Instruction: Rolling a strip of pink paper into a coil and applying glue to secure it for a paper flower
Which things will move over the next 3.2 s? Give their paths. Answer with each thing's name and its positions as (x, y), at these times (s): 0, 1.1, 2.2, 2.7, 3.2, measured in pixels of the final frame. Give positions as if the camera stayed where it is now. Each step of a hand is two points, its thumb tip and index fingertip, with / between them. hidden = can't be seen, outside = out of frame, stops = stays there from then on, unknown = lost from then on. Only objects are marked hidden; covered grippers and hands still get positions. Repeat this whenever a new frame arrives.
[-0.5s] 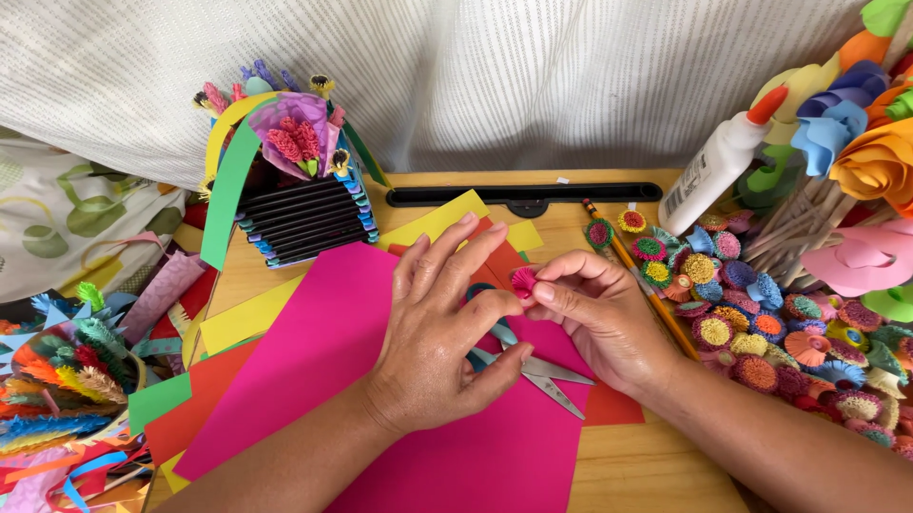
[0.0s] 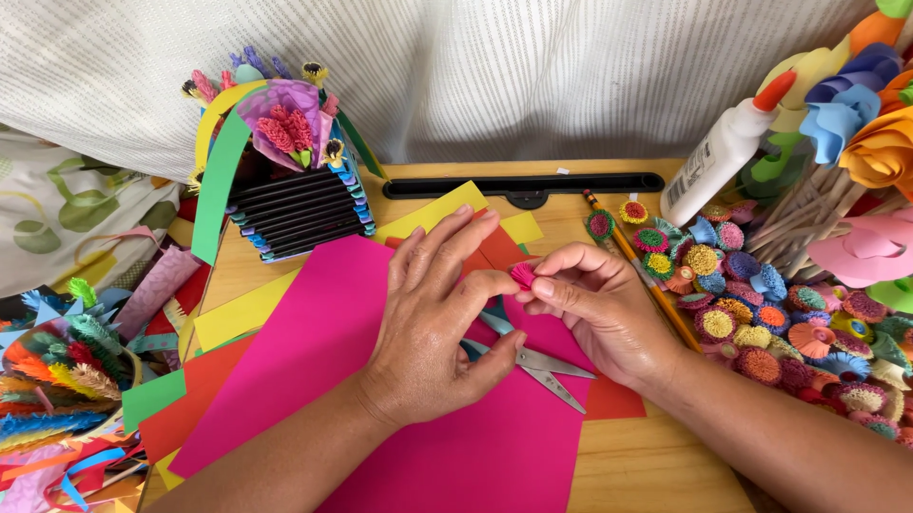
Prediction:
small pink paper coil: (524, 274) (518, 281) (507, 293) (507, 296) (510, 300)
left hand: (519, 333)/(515, 289) (515, 338)/(510, 301) (506, 300)/(501, 314) (505, 302)/(496, 314) (510, 306)/(503, 299)
right hand: (540, 288)/(541, 276) (535, 295)/(537, 280) (518, 309)/(522, 296) (517, 309)/(519, 286) (519, 310)/(520, 282)

